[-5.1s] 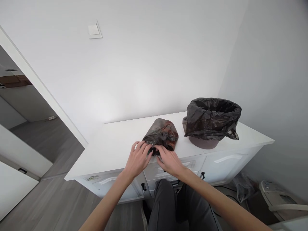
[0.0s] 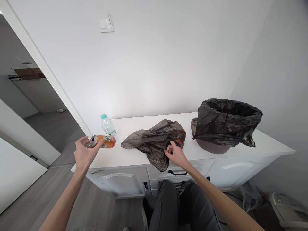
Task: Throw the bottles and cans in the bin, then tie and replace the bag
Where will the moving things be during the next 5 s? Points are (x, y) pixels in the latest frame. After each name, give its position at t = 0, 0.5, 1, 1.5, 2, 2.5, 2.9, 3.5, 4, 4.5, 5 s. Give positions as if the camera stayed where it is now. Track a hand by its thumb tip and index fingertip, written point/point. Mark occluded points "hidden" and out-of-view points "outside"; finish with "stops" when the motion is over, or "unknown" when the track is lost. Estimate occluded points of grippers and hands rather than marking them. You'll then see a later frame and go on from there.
loose black plastic bag: (156, 141) (156, 141) (157, 141) (166, 136) (171, 134) (164, 140) (159, 143) (161, 140) (165, 132) (161, 136) (158, 139)
orange soda can: hidden hidden hidden hidden (179, 137) (124, 149) (96, 156) (98, 151) stops
left hand: (105, 139)/(88, 138) (111, 138)/(94, 133) (120, 141)/(113, 136) (171, 136)/(174, 133) (185, 139)/(180, 136) (126, 148)/(119, 146) (104, 151)/(93, 157) (152, 155)/(154, 149) (156, 132)/(154, 132) (151, 140)/(147, 139) (150, 146)/(149, 143)
right hand: (165, 150)/(168, 150) (164, 150)/(170, 150) (166, 150)/(170, 149) (182, 149)/(182, 143) (187, 152)/(187, 146) (178, 147)/(180, 144) (175, 148)/(178, 147) (175, 149)/(178, 147) (178, 147)/(176, 139) (177, 147)/(177, 142) (175, 149)/(178, 148)

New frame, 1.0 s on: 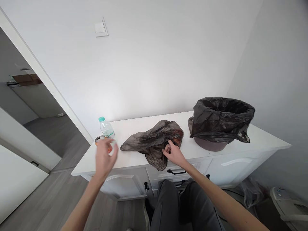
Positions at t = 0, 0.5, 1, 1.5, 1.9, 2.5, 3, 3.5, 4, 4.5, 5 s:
loose black plastic bag: (155, 141) (163, 136) (167, 134) (161, 140) (157, 143) (158, 140) (162, 133) (159, 136) (156, 139) (158, 137) (159, 136)
clear bottle with teal cap: hidden hidden hidden hidden hidden hidden hidden (150, 138) (149, 138) (149, 137) (155, 133)
orange soda can: hidden hidden (177, 136) (122, 151) (95, 159) (96, 154) stops
left hand: (117, 143)/(111, 139) (167, 136)/(171, 133) (182, 139)/(177, 135) (124, 149)/(117, 148) (102, 154)/(92, 160) (149, 156)/(151, 150) (154, 133)/(152, 133) (149, 141)/(145, 140) (148, 147)/(147, 144) (148, 140)/(144, 142) (151, 134)/(144, 133)
right hand: (163, 150)/(167, 149) (179, 149)/(179, 142) (184, 151)/(184, 145) (175, 147)/(177, 144) (173, 148)/(176, 147) (173, 148)/(176, 147) (175, 147)/(173, 139) (175, 147)/(174, 142) (173, 149)/(175, 147) (173, 148)/(175, 147) (174, 147)/(173, 142)

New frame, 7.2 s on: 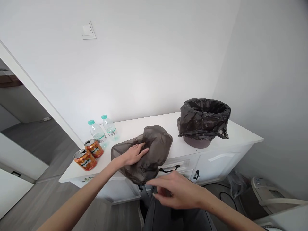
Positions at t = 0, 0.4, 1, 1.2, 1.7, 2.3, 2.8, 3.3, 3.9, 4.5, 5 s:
loose black plastic bag: (147, 153) (143, 164) (142, 157) (146, 153) (144, 149) (151, 145) (152, 145) (145, 151) (146, 149) (148, 148) (151, 139)
left hand: (148, 148)/(146, 143) (144, 158)/(146, 148) (138, 190)/(148, 166) (131, 173)/(143, 161) (129, 139)/(130, 130) (146, 146)/(148, 137) (156, 158)/(161, 155) (144, 169)/(144, 155) (138, 149)/(140, 146) (144, 157)/(147, 148) (131, 151)/(132, 148)
right hand: (157, 193)/(149, 189) (163, 145)/(159, 143) (158, 152)/(157, 143) (168, 164)/(163, 147) (168, 147)/(171, 151) (169, 146)/(170, 143) (157, 151)/(155, 145) (145, 140)/(150, 135) (153, 148)/(154, 146) (156, 145)/(156, 138) (146, 150)/(148, 144)

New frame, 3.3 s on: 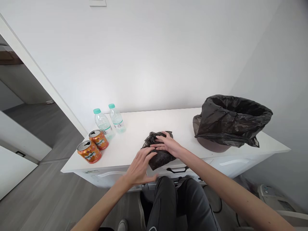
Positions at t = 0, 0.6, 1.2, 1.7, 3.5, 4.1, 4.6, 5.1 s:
loose black plastic bag: (159, 150) (159, 147) (160, 146) (164, 136) hidden (190, 119) stops
mauve waste bin: (221, 136) (221, 136) (221, 136) (221, 136) (195, 136) (160, 135) stops
black bin liner: (231, 121) (231, 121) (231, 121) (231, 121) (198, 124) (161, 128) (162, 127) (162, 123)
left hand: (155, 168)/(157, 153) (148, 145)/(150, 142) (154, 155)/(158, 145) (140, 146)/(141, 142) (140, 149)/(141, 145) (139, 150)/(140, 150) (139, 148)/(141, 148) (121, 115)/(119, 108)
right hand: (157, 136)/(161, 131) (165, 145)/(164, 143) (168, 143)/(168, 134) (156, 147)/(158, 140) (205, 122)/(202, 117) (200, 128)/(196, 122) (188, 138)/(185, 137) (186, 138)/(185, 137)

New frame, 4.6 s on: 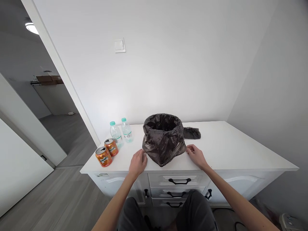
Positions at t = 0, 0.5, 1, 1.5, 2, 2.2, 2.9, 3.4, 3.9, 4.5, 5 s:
clear bottle with teal cap: (116, 133) (116, 133) (116, 133) (116, 133) (116, 133) (116, 133) (116, 133) (118, 98) (169, 123) hidden hidden
clear bottle with teal cap: (127, 130) (127, 130) (130, 121) (161, 109) (161, 122) (160, 123) (155, 125) stops
orange soda can: (111, 147) (111, 147) (111, 147) (111, 147) (111, 147) (111, 147) (111, 147) (111, 147) (111, 147) (114, 147) (152, 110)
left hand: (145, 155)/(147, 155) (132, 126)/(131, 121) (130, 118)/(130, 113) (158, 98)/(159, 94) (157, 122)/(160, 120) (155, 125)/(160, 124) (122, 118)/(119, 114) (114, 97)/(110, 92) (174, 121)/(173, 117) (118, 143)/(116, 138) (152, 112)/(148, 103)

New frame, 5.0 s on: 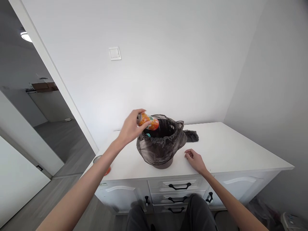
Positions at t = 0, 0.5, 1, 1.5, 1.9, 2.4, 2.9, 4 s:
black bin liner: (161, 140) (161, 140) (161, 140) (161, 140) (161, 139) (159, 132) (161, 123) (160, 125)
orange soda can: (103, 166) (103, 166) (107, 152) (161, 126) (163, 134) (163, 134) hidden hidden
left hand: (150, 121)/(145, 111) (121, 135)/(117, 130) (111, 150)/(103, 143) (168, 128)/(162, 117) (145, 124)/(139, 124) (144, 121)/(140, 119) (119, 118)/(114, 117) (141, 111)/(146, 114)
right hand: (188, 155)/(186, 153) (188, 154)/(186, 153) (187, 155)/(185, 154) (188, 154)/(186, 153) (187, 151)/(185, 150) (176, 121)/(178, 115) (205, 114)/(200, 115) (177, 105)/(171, 111)

